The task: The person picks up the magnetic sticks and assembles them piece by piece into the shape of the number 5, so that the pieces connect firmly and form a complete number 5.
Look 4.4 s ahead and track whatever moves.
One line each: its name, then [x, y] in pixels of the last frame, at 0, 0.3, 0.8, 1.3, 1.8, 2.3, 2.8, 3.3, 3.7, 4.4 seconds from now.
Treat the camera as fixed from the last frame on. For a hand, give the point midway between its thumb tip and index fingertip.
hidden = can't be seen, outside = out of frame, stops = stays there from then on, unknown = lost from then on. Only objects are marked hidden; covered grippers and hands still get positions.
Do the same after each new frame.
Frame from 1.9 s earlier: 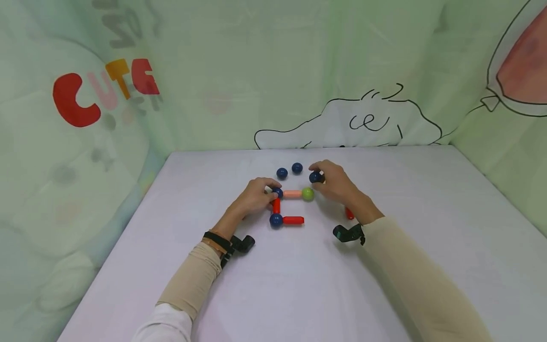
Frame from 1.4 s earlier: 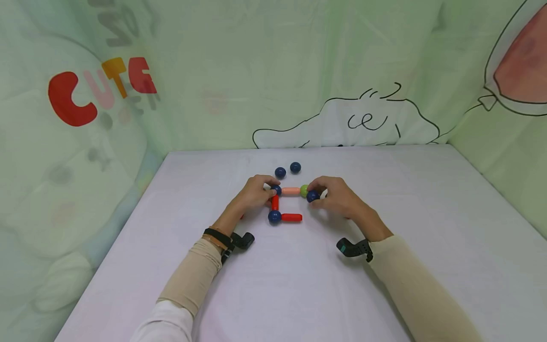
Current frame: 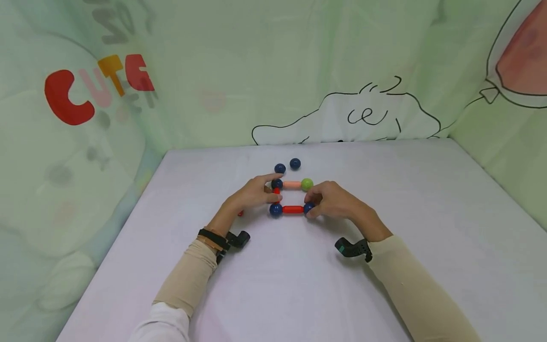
red magnetic stick: [347, 207] [347, 207] [347, 207] [347, 207] [347, 207] [347, 207] [349, 207] [339, 215] [322, 226] [313, 225]
right hand: [318, 211] [314, 199] [316, 173] [309, 166] [315, 166] [350, 182] [357, 200] [344, 205] [327, 213] [322, 215]

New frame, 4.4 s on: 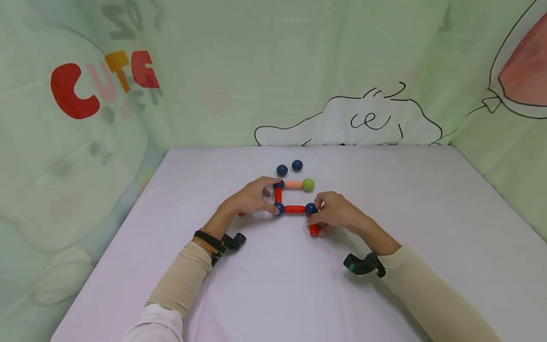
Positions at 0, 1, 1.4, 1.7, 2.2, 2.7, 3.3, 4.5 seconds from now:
blue magnetic ball: [282, 170] [282, 170] [282, 170] [282, 170] [282, 170] [283, 170] [273, 169] [286, 203]
left hand: [294, 195] [293, 195] [270, 184] [269, 180] [287, 163] [299, 168] [288, 168] [301, 204]
right hand: [323, 217] [324, 192] stops

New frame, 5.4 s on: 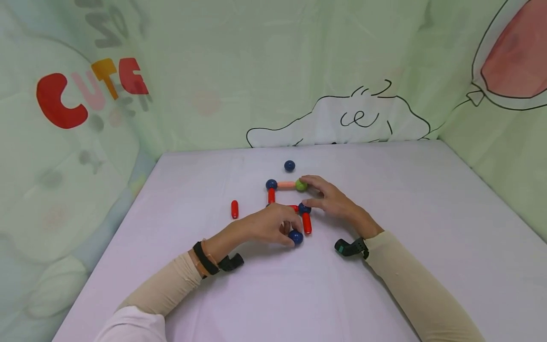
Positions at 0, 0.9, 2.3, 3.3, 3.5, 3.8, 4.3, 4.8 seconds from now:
blue magnetic ball: [296, 237] [311, 241] stops
red magnetic stick: [235, 209] [235, 209] [235, 209] [243, 221] [251, 225] [263, 228] [282, 237] [290, 241]
left hand: [310, 240] [315, 240] [280, 188] [255, 223] [262, 227] [273, 230] [293, 240] [302, 243]

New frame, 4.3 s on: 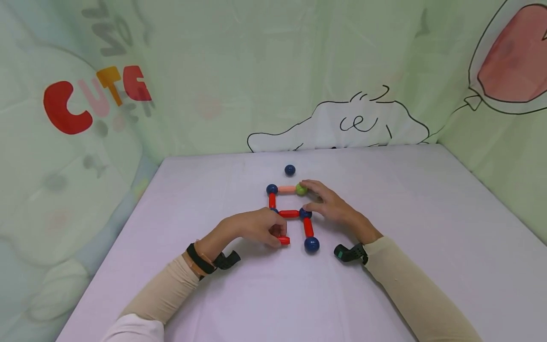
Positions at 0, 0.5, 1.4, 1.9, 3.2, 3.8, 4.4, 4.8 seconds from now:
red magnetic stick: [282, 240] [290, 244] stops
blue magnetic ball: [290, 170] [290, 170] [290, 170] [290, 170] [290, 170] [275, 170] [261, 172] [257, 184]
left hand: [293, 243] [302, 246] [306, 248] [301, 241] [303, 171] [293, 175] [280, 179] [282, 193]

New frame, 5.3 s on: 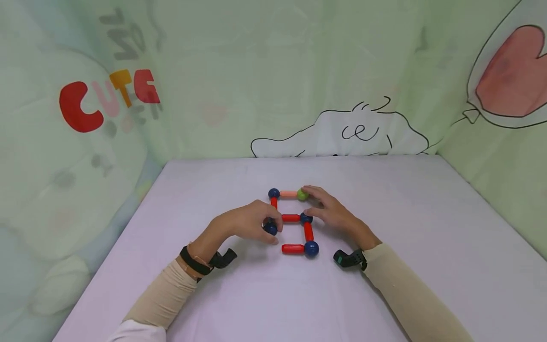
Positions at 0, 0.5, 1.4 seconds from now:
blue magnetic ball: [270, 227] [279, 242] [278, 242]
left hand: [290, 238] [297, 253] [298, 250]

